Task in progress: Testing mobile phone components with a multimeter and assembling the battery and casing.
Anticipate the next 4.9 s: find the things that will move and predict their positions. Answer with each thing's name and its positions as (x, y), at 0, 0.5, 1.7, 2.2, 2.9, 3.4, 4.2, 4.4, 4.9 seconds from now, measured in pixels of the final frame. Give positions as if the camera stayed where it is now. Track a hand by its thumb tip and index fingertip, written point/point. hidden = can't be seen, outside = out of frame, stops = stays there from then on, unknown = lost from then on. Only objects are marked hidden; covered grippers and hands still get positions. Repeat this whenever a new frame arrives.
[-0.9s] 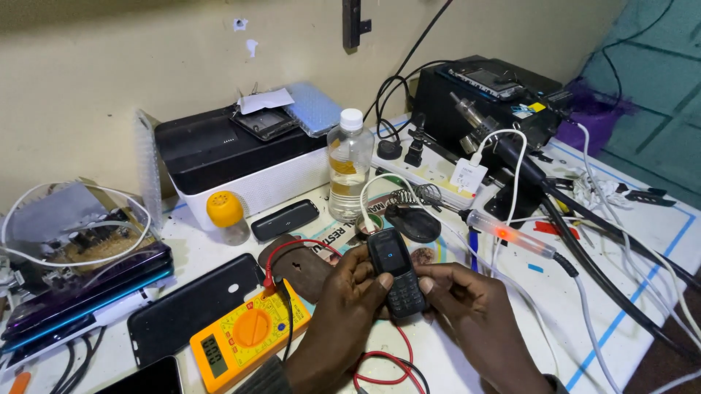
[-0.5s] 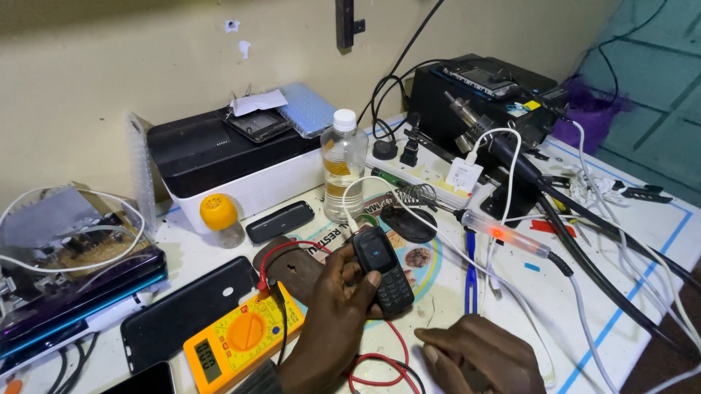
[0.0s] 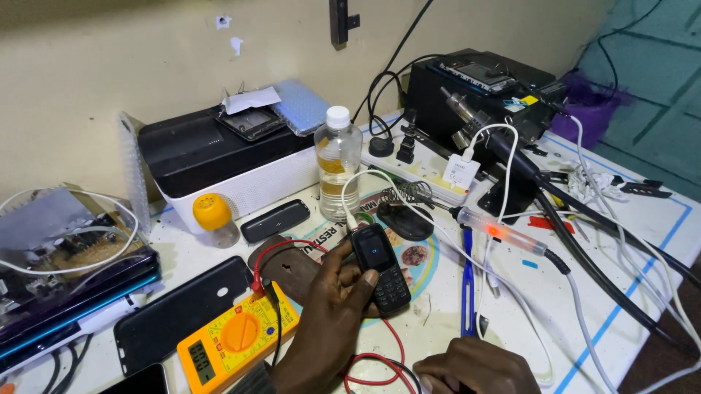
black keypad mobile phone: (380, 268) (382, 268) (382, 266) (383, 266) (375, 255) (374, 254) (377, 256) (377, 257) (377, 262)
left hand: (374, 271)/(368, 235) (377, 273)/(364, 233) (380, 278)/(360, 234) (381, 278)/(365, 232) (373, 264)/(372, 246) (370, 263)/(370, 248) (372, 265)/(372, 247) stops
right hand: (420, 364)/(411, 382) (428, 359)/(410, 371) (421, 361)/(409, 362) (420, 362)/(410, 363) (395, 365)/(396, 341) (349, 343)/(352, 331) (397, 349)/(384, 348) (389, 350)/(381, 341) (385, 350)/(380, 346)

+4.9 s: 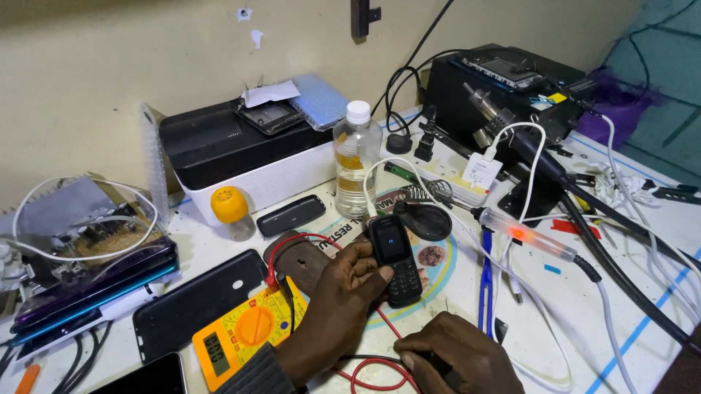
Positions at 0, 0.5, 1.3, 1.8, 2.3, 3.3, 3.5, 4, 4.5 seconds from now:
black keypad mobile phone: (394, 259) (394, 260) (392, 261) (393, 280) stops
left hand: (393, 269)/(392, 248) (395, 272)/(393, 249) (394, 275)/(381, 232) (393, 284)/(381, 246) (388, 285)/(373, 242) (396, 286)/(367, 238) (394, 285)/(363, 238) (388, 282)/(366, 238) (389, 281)/(365, 238)
right hand: (401, 349)/(395, 345) (402, 351)/(396, 345) (401, 351)/(395, 344) (412, 344)/(403, 336) (446, 280)/(438, 241) (441, 270)/(439, 236) (440, 270)/(441, 230) (440, 272)/(447, 229) (437, 277)/(444, 232)

